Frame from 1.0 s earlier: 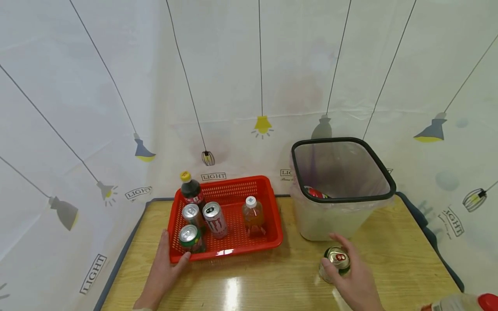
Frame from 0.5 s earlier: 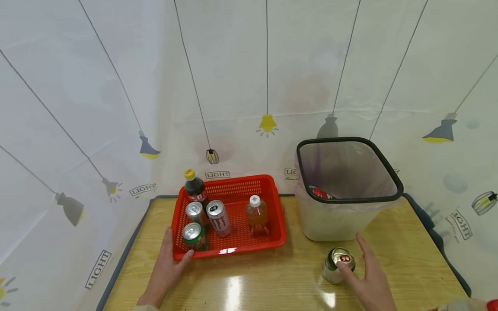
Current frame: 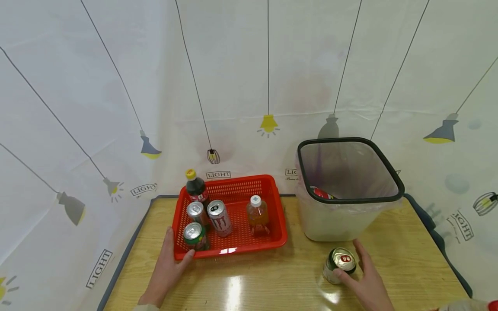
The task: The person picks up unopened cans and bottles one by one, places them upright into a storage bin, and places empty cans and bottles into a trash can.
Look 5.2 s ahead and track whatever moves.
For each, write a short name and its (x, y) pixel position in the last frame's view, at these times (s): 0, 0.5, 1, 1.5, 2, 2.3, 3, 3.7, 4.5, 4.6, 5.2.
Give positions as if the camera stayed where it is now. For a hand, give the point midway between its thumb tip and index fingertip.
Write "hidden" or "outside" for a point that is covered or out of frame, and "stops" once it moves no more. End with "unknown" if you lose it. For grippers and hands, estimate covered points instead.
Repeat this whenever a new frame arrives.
green can with gold top: (339, 264) (339, 264) (339, 264) (339, 264) (340, 264) (344, 265) (323, 258) (263, 231) (220, 227) (217, 229) (218, 234)
right hand: (342, 247) (334, 250) (333, 248) (331, 248) (332, 247) (335, 248) (313, 245) (252, 223) (214, 218) (213, 220) (214, 226)

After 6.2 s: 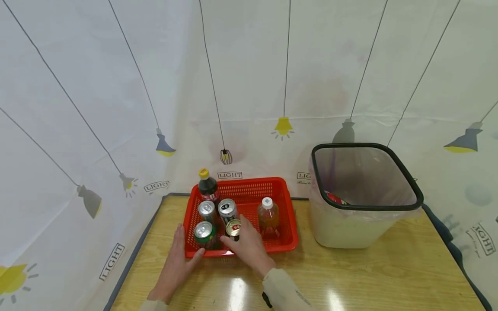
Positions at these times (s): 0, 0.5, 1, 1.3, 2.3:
right hand: (231, 222) (243, 228) (266, 229) (290, 233) (403, 235)

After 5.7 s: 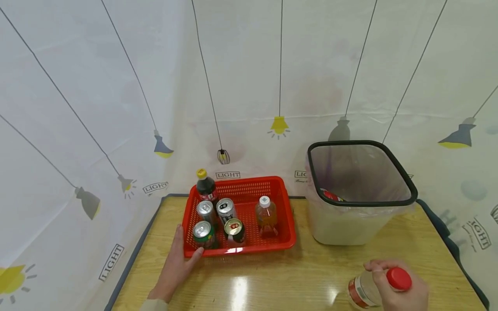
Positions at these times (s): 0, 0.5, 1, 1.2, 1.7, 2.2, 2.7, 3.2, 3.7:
clear water bottle with red cap: (375, 289) (343, 265) (305, 235) (295, 229) (275, 221) (271, 222) stops
right hand: (367, 258) (335, 241) (302, 215) (290, 208) (269, 199) (264, 203) stops

